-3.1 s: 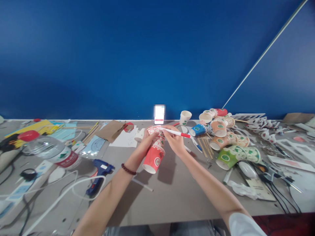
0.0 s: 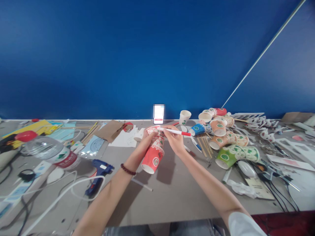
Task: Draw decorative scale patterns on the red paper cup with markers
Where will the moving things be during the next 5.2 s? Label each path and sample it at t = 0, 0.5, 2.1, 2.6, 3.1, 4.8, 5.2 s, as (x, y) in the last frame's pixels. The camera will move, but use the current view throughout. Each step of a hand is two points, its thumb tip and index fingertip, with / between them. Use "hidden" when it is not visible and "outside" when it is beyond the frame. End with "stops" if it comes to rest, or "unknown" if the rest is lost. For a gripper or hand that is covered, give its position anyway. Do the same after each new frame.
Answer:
left hand: (158, 132)/(153, 129) (161, 130)/(160, 129) (160, 132)/(161, 132) (159, 132)/(161, 133) (159, 132)/(160, 132) (158, 130)/(161, 132) (158, 131)/(161, 135)
right hand: (165, 130)/(163, 129) (167, 128)/(166, 128) (167, 127)/(167, 127) (168, 127)/(168, 127) stops

